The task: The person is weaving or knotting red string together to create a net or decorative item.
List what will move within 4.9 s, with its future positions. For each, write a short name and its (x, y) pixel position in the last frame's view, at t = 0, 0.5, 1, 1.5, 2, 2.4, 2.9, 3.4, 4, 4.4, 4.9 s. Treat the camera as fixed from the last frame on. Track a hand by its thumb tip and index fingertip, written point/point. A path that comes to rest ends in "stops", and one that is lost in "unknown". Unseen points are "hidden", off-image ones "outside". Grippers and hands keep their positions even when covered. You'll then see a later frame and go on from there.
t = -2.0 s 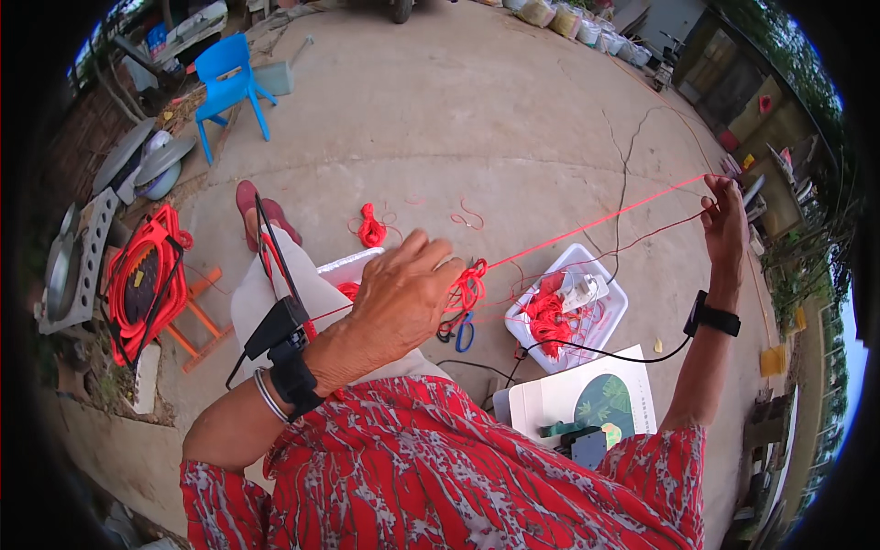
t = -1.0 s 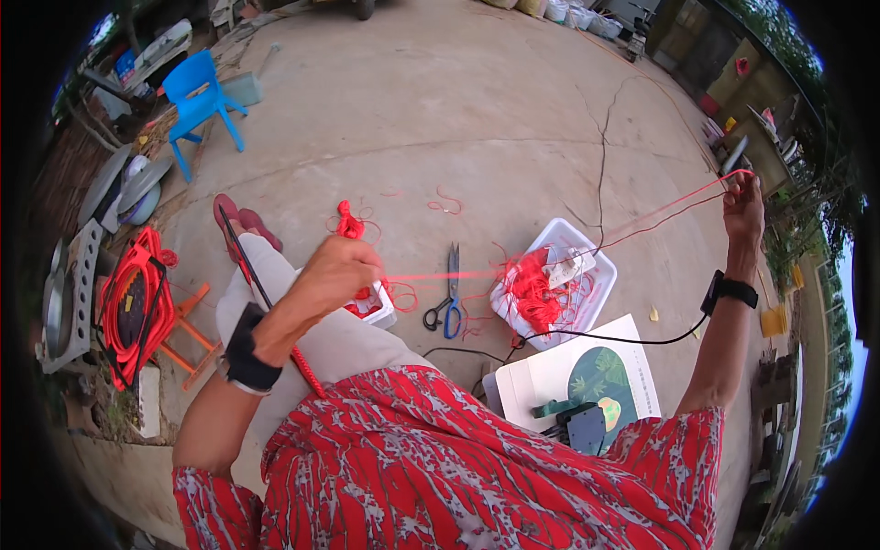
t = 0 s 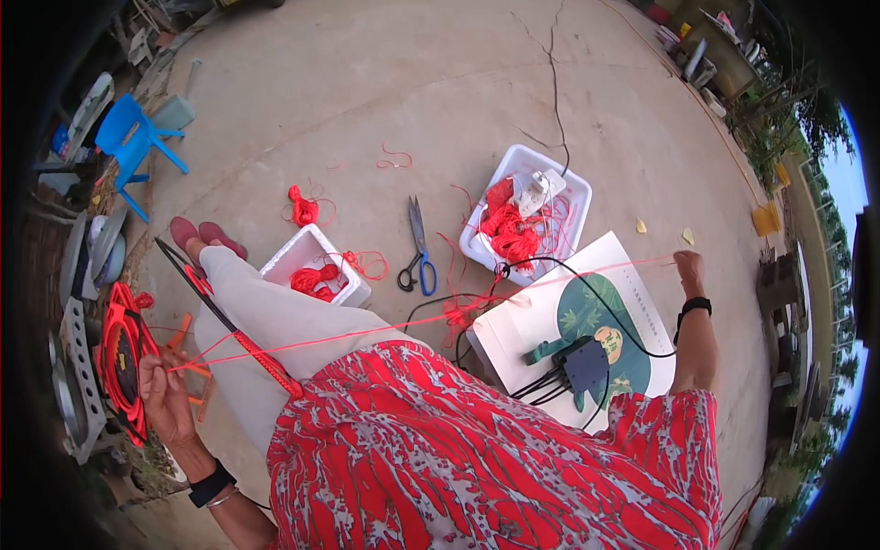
tangled red string: (457, 313) (372, 306) (369, 302) (393, 230) (405, 255) (388, 255) (387, 249) (402, 239) (381, 244) (376, 256) (362, 254)
left hand: (157, 368)/(156, 362) (159, 393)/(159, 386) (160, 414)/(165, 407) (199, 355)/(196, 341) (406, 260)/(413, 249) (380, 246)/(393, 251) (372, 253)/(370, 251) (376, 251)/(390, 235) (337, 218)/(349, 222) (355, 234)/(369, 232) (338, 230)/(357, 232)
right hand: (678, 252)/(678, 249) (452, 266)/(438, 257) (427, 294)/(423, 292) (414, 237)/(409, 241) (434, 198)/(426, 200) (451, 214)/(435, 209) (411, 246)/(412, 245) (426, 217)/(423, 226) (418, 217)/(417, 221) (420, 209)/(413, 217) (458, 175)/(452, 174)

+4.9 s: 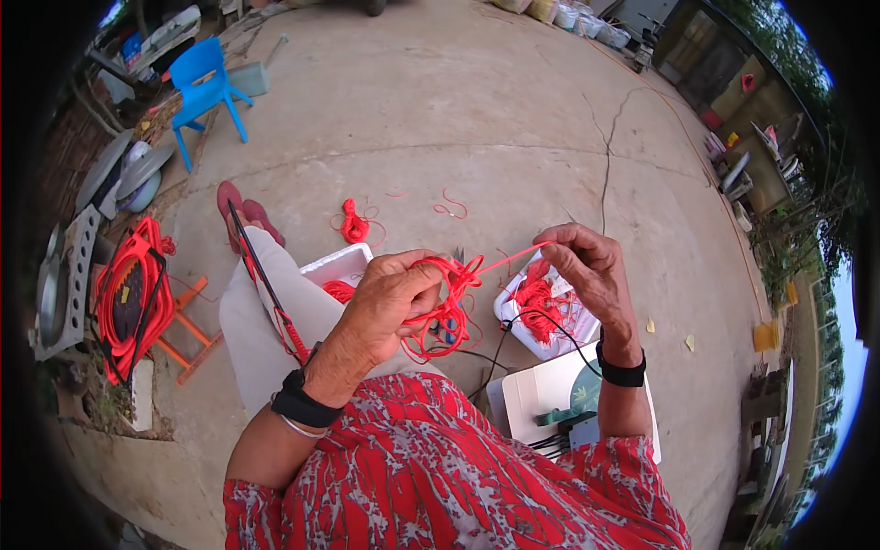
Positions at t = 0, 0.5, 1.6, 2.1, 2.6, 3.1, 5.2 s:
tangled red string: (451, 291) (456, 298) (481, 313) (480, 313) (473, 309) (474, 307) (481, 301)
left hand: (441, 265)/(454, 272) (443, 266)/(457, 288) (481, 323)/(489, 305) (488, 328)/(493, 307) (472, 314)/(478, 307) (472, 311)/(476, 306) (465, 299)/(458, 305)
right hand: (548, 251)/(541, 248) (548, 251)/(539, 250) (550, 229)/(542, 228) (539, 233)/(529, 232) (535, 263)/(530, 242) (495, 325)/(505, 316) (545, 293)/(532, 288)

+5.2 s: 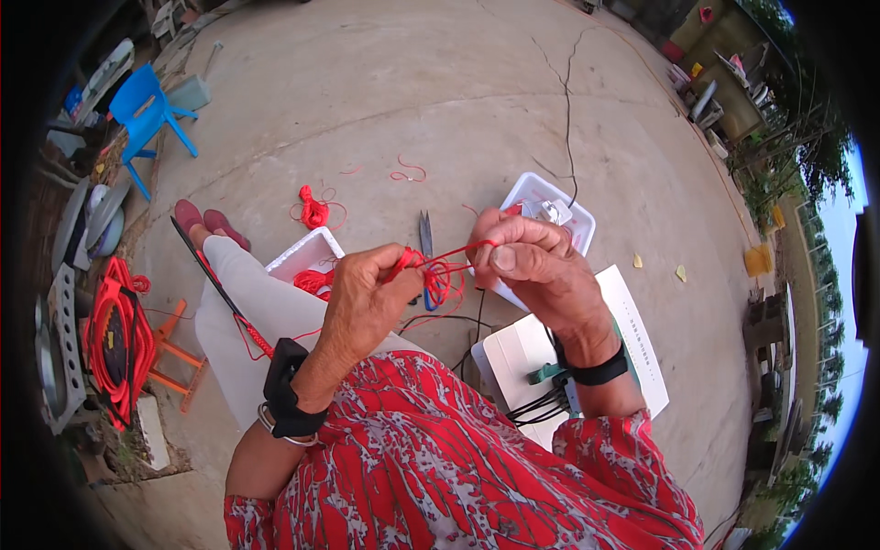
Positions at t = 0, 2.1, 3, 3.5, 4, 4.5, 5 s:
tangled red string: (435, 272) (314, 224) (317, 238) (288, 220) (280, 224) (303, 227) (313, 236)
left hand: (420, 272)/(415, 279) (328, 214)/(312, 228) (291, 223)/(273, 235) (303, 218)/(285, 227) (266, 216)/(254, 221) (305, 224)/(293, 225) (266, 227)/(257, 230)
right hand: (502, 252)/(486, 249) (338, 227)/(327, 208) (571, 117)/(566, 122) (318, 222)/(308, 211) (568, 131)/(571, 134) (331, 235)/(326, 224) (585, 163)/(584, 156)

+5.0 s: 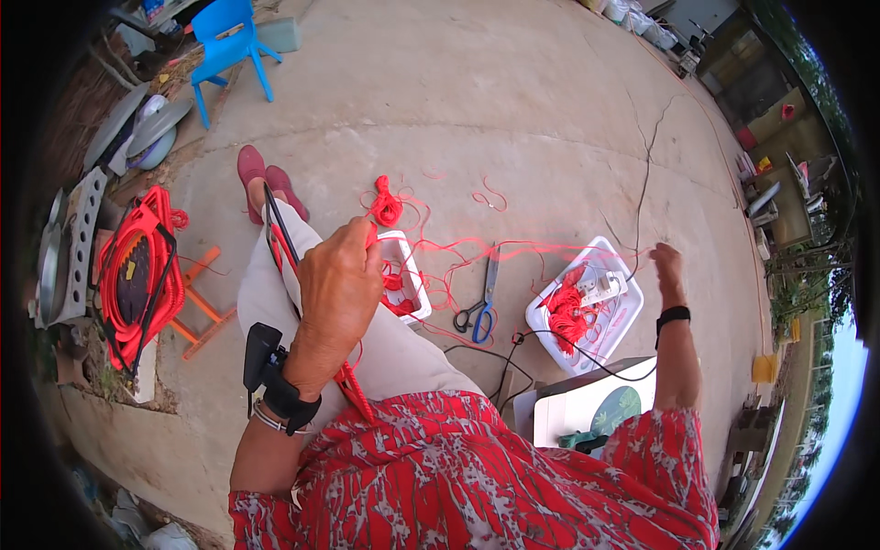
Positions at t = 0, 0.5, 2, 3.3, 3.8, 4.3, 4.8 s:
tangled red string: (392, 245) (403, 249) (407, 252) (628, 178) (553, 247) (513, 256) (507, 252)
left hand: (370, 239)/(360, 239) (397, 252)/(386, 250) (382, 231)/(393, 240) (445, 272)/(446, 269) (565, 257)/(559, 219) (517, 231)/(520, 232) (506, 231)/(504, 233)
right hand: (649, 241)/(649, 233) (477, 236)/(470, 237) (437, 261)/(428, 247) (663, 157)/(642, 169) (636, 180)/(615, 195) (581, 213)/(562, 199) (531, 261)/(527, 241)

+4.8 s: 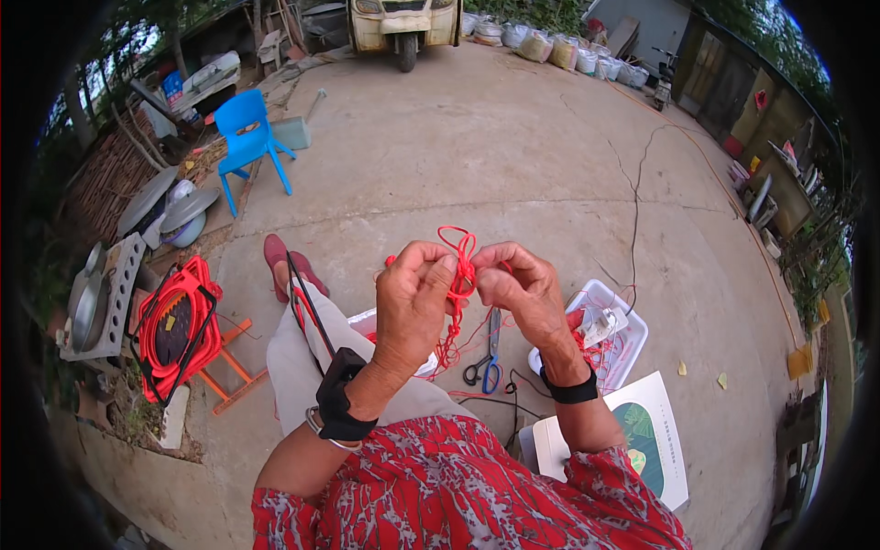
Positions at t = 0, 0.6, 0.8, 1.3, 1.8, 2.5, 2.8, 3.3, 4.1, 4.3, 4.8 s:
tangled red string: (459, 275) (470, 273) (463, 275) (480, 288) (460, 310) (443, 278) (457, 284) (424, 254) (305, 371) (407, 395) (407, 367)
left hand: (452, 257)/(457, 262) (463, 283)/(452, 279) (464, 286)/(460, 282) (429, 278)/(435, 271) (437, 292)/(436, 289) (405, 279)/(410, 269) (397, 274)/(403, 265) (330, 237)/(334, 230) (202, 419)/(205, 406) (276, 439)/(280, 426) (428, 393)/(413, 361)
right hand: (478, 279)/(477, 267) (488, 274)/(482, 278) (485, 278)/(479, 279) (513, 276)/(503, 280) (523, 268)/(516, 269) (575, 216)/(558, 199) (603, 184)/(586, 162) (696, 150)/(691, 128) (691, 158)/(679, 139) (674, 154)/(661, 138) (699, 154)/(680, 121)

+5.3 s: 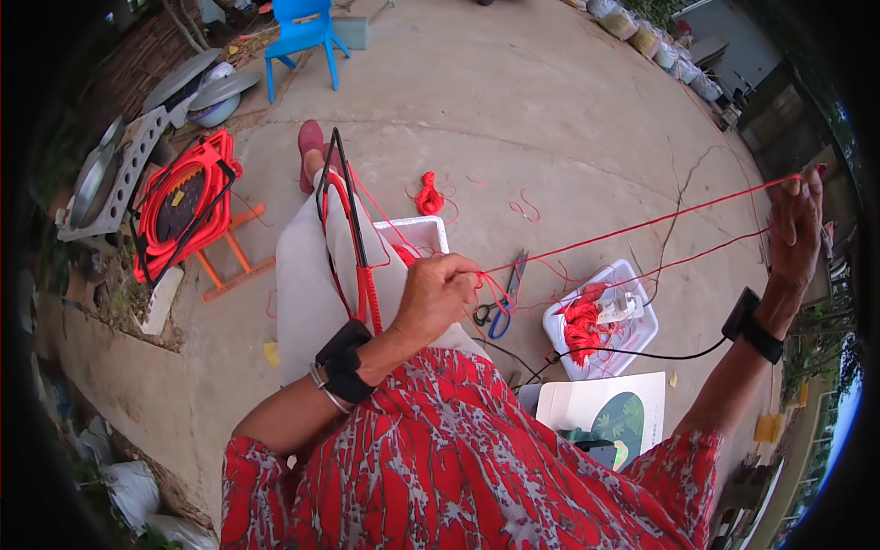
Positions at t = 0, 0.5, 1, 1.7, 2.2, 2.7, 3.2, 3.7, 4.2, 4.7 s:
tangled red string: (490, 282) (448, 202) (470, 191) (471, 176) (486, 179) (514, 180) (524, 192) (553, 204) (459, 125) (587, 188)
left hand: (474, 277)/(481, 272) (426, 167)/(436, 181) (461, 167)/(464, 185) (462, 158)/(466, 182) (465, 156)/(469, 174) (484, 184)/(483, 185) (483, 251)/(480, 255) (472, 308)/(469, 311) (413, 127)/(398, 140) (431, 81)/(436, 82)
right hand: (805, 192)/(801, 165) (680, 245)/(675, 237) (490, 198)/(490, 194) (481, 189)/(489, 181) (517, 191)/(519, 184) (540, 181)/(539, 177) (573, 166)/(572, 166) (621, 147)/(615, 148) (725, 159)/(721, 154) (644, 163)/(634, 160)

